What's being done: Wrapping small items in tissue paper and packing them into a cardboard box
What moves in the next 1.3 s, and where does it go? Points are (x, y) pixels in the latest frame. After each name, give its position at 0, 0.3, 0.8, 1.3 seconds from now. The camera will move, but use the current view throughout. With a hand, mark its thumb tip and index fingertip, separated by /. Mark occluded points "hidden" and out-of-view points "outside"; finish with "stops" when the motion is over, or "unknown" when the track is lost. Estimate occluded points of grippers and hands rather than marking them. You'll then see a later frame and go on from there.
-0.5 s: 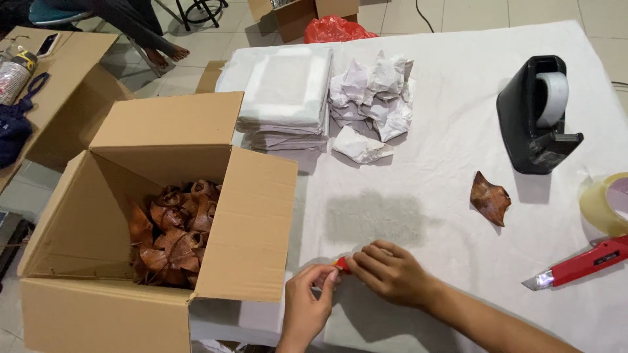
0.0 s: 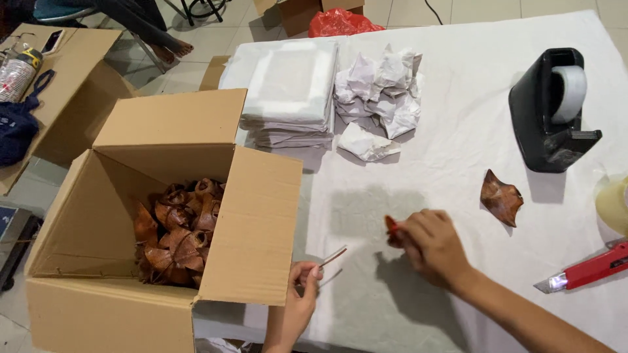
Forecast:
small red bird figurine with green tail: (392, 229) (344, 269) (352, 274) (358, 273)
left hand: (317, 271)/(319, 269) (337, 277)/(340, 280) (335, 267)/(340, 270) (344, 271)/(348, 287)
right hand: (397, 234)/(395, 233) (354, 272)/(347, 267) (353, 278)/(355, 277) (352, 276)/(345, 268)

